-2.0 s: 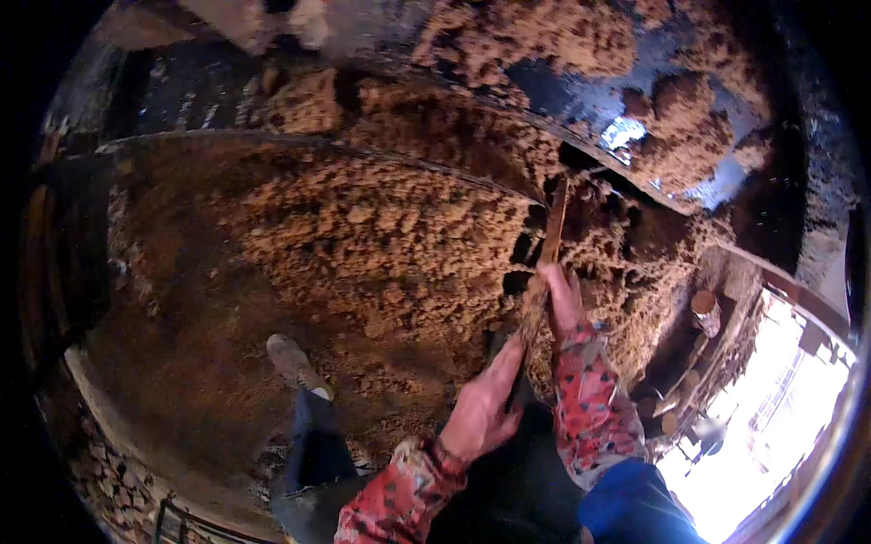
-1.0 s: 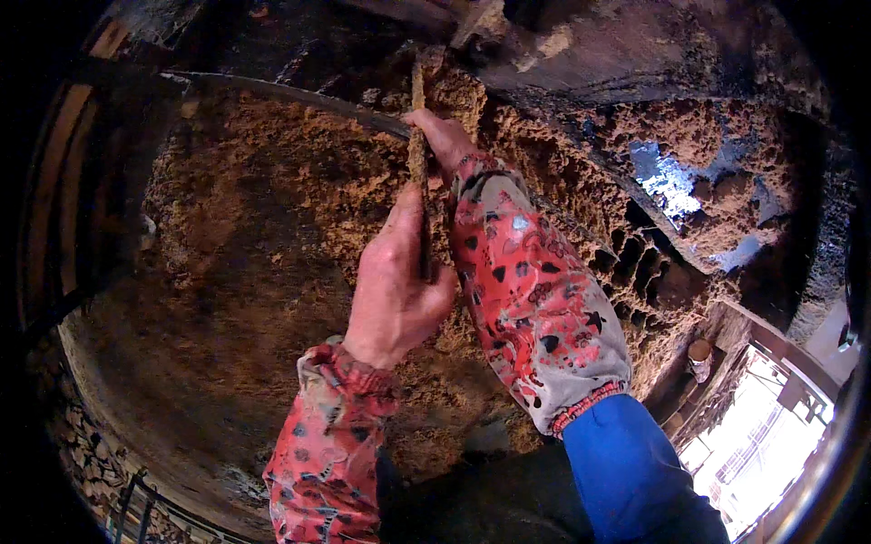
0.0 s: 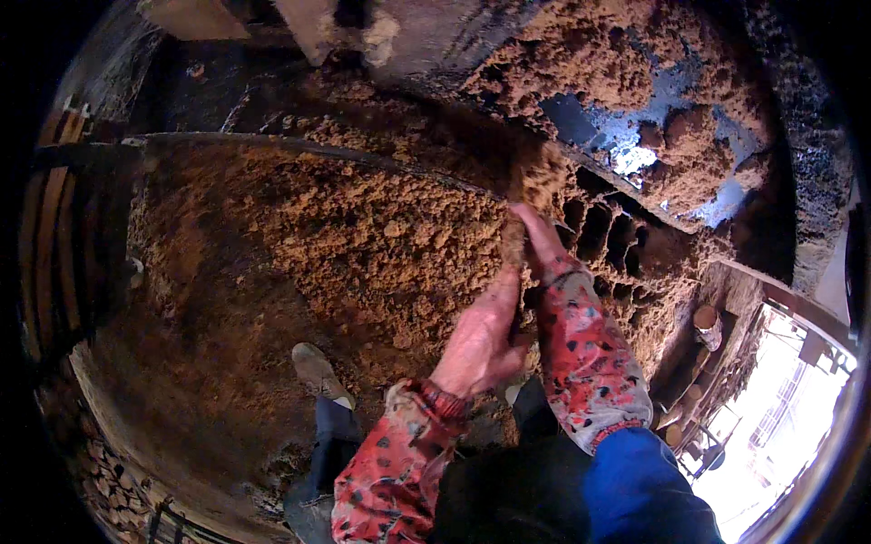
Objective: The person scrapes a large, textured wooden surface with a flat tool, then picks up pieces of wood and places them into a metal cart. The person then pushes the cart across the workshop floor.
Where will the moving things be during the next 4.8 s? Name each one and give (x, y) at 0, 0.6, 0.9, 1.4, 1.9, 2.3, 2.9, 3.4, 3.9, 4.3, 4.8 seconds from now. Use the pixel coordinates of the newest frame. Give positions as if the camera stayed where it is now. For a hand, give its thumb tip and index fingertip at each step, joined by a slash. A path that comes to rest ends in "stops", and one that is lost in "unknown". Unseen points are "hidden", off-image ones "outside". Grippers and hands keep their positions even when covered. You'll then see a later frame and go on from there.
flat wooden scraper slat: (513, 239) (452, 248) (368, 163) (359, 139) (387, 150) (437, 162) (602, 237) (457, 185) (475, 178) (572, 220) (529, 226)
left hand: (521, 337)/(515, 266) (477, 445)/(450, 378) (423, 421)/(385, 368) (398, 389)/(373, 354) (410, 394)/(391, 363) stops
right hand: (516, 206)/(510, 211) (466, 268)/(465, 276) (381, 199)/(394, 194) (363, 153)/(409, 152) (387, 177)/(425, 190) (446, 181)/(481, 200) (602, 253)/(618, 274) (464, 201)/(472, 224) (473, 178)/(513, 206) (580, 234)/(587, 255) (536, 252)/(538, 262)

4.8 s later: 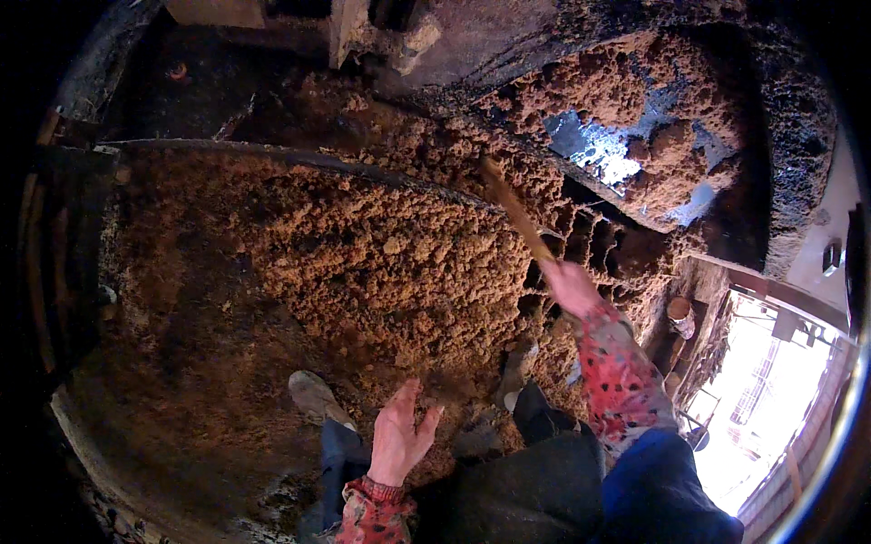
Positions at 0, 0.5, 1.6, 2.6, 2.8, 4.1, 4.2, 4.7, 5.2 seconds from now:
flat wooden scraper slat: (531, 237) (437, 166) (371, 148) (580, 273) (506, 239) (561, 246) (512, 212) (507, 198) (547, 220)
left hand: (434, 408)/(416, 384) (433, 402)/(415, 377) (436, 399)/(415, 370) (435, 399)/(422, 372) (435, 400)/(417, 374) (414, 380)/(423, 366) (403, 383)/(419, 367) (421, 378)/(415, 363) (427, 389)/(407, 361)
right hand: (541, 262)/(538, 271) (446, 176)/(471, 205) (384, 172)/(400, 191) (582, 277)/(572, 291) (519, 264)/(513, 275) (572, 269)/(577, 282) (525, 232)/(528, 242) (514, 225)/(524, 226) (551, 227)/(549, 247)

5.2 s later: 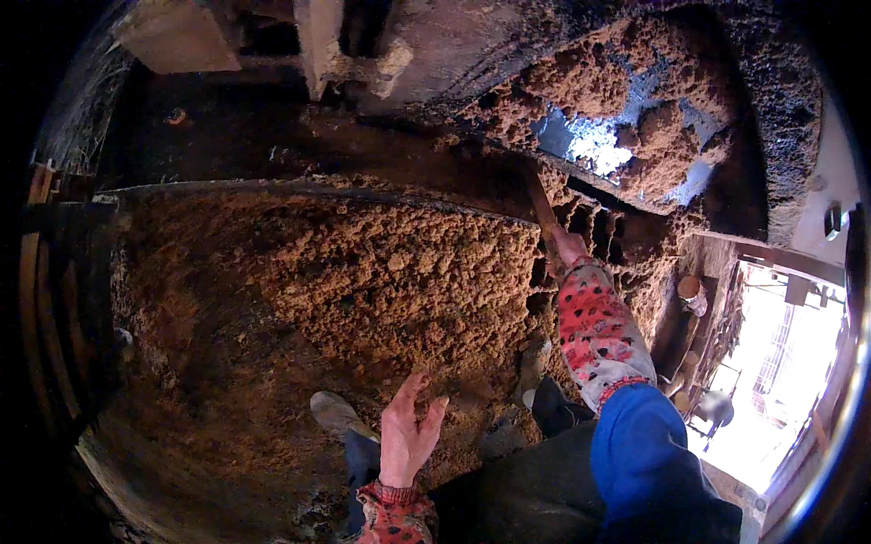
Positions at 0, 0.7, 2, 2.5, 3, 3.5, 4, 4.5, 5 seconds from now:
flat wooden scraper slat: (546, 218) (533, 252) (537, 195) (563, 257) (320, 163) (471, 182) (553, 225) (475, 195) (574, 248)
left hand: (441, 399)/(420, 374) (442, 398)/(427, 377) (478, 388)/(457, 365) (471, 390)/(452, 369) (440, 397)/(416, 374) (429, 403)/(407, 377) (455, 394)/(433, 371) (461, 392)/(441, 368) (469, 396)/(452, 374)
right hand: (550, 225)/(550, 245) (535, 272)/(535, 273) (539, 220)/(544, 213) (569, 273)/(565, 274) (361, 180)/(352, 149) (502, 194)/(484, 175) (569, 248)/(559, 226) (482, 223)/(488, 220) (578, 269)/(579, 265)

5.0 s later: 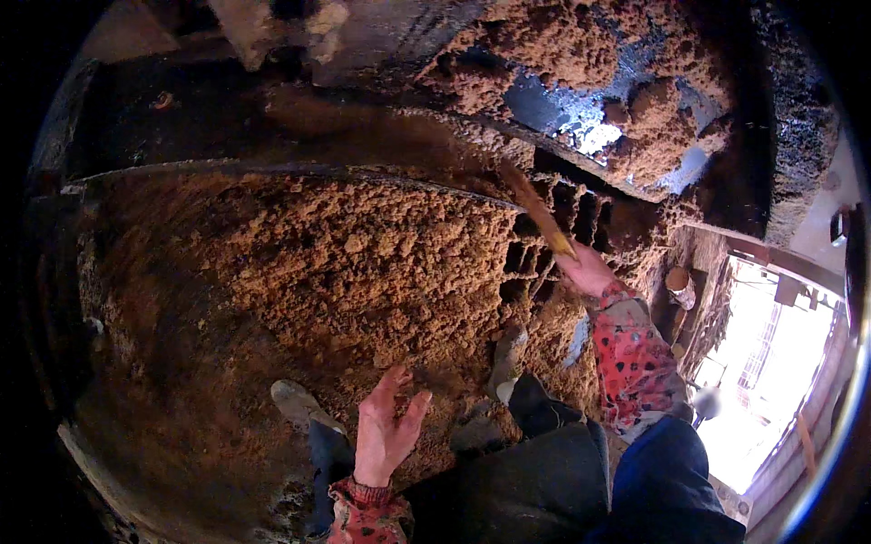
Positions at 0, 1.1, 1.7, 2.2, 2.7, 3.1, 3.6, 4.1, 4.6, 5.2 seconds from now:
flat wooden scraper slat: (551, 231) (540, 198) (420, 182) (568, 212) (439, 180) (544, 209) (502, 194) (574, 215) (482, 242) (344, 316)
left hand: (422, 396)/(405, 370) (401, 392)/(380, 365) (408, 393)/(388, 369) (417, 393)/(397, 368) (425, 393)/(404, 368) (423, 392)/(401, 364) (421, 391)/(397, 364) (423, 387)/(400, 363) (426, 390)/(407, 364) (372, 388)/(351, 366)
right hand: (555, 254)/(557, 250) (555, 218)/(572, 219) (446, 204)/(447, 204) (565, 231)/(566, 232) (454, 197)/(463, 202) (546, 221)/(551, 232) (505, 213)/(516, 224) (560, 225)/(565, 237) (494, 275)/(488, 277) (361, 356)/(368, 299)

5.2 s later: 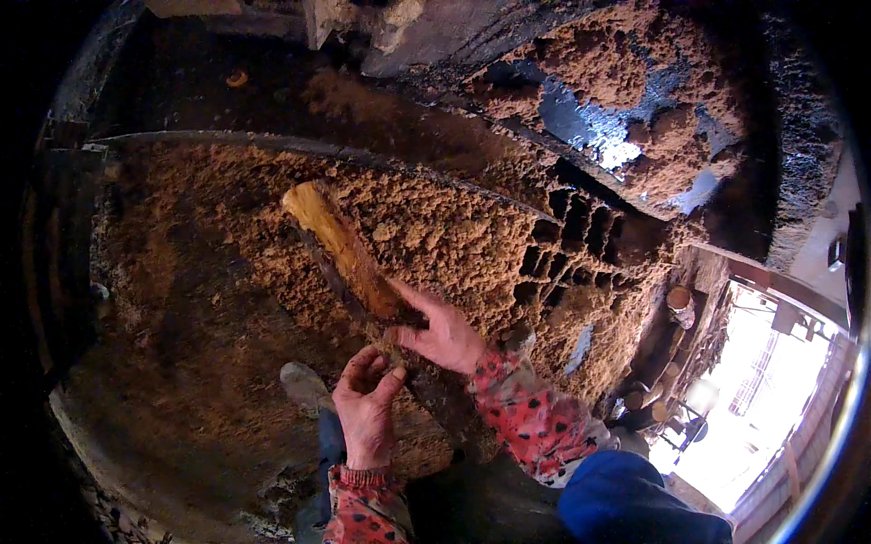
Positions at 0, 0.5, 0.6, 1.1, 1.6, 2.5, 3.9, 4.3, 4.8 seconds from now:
flat wooden scraper slat: (374, 299) (394, 281) (371, 254) (386, 142) (621, 239) (596, 214) (617, 232) (512, 196) (600, 226)
left hand: (399, 370)/(377, 348) (419, 370)/(403, 343) (406, 363)/(391, 338) (380, 364)/(378, 346) (402, 359)/(398, 344) (397, 356)/(393, 342) (414, 359)/(411, 346) (421, 361)/(417, 346) (414, 361)/(412, 347)
right hand: (389, 339)/(398, 284) (430, 379)/(440, 298) (429, 350)/(428, 270) (433, 189)/(411, 131) (637, 270)/(628, 223) (634, 258)/(619, 208) (609, 276)/(621, 241) (541, 262)/(546, 208) (595, 271)/(611, 241)

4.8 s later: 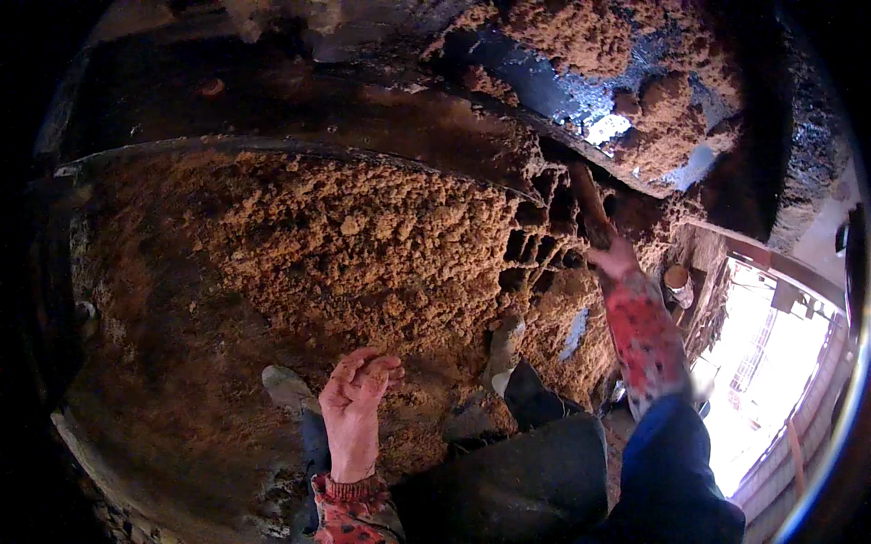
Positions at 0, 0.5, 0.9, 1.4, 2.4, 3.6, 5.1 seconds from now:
flat wooden scraper slat: (591, 207) (345, 127) (451, 152) (574, 194) (553, 216) (410, 245) (304, 273)
left hand: (377, 369)/(377, 352) (381, 367)/(383, 351) (376, 368)/(374, 350) (377, 373)/(377, 356) (391, 365)/(390, 349) (383, 374)/(381, 358) (333, 395)/(332, 374)
right hand: (586, 256)/(603, 222) (412, 197)/(397, 129) (512, 201)/(486, 143) (613, 256)/(606, 200) (579, 287)/(588, 235) (471, 322)/(456, 252) (365, 333)/(347, 265)

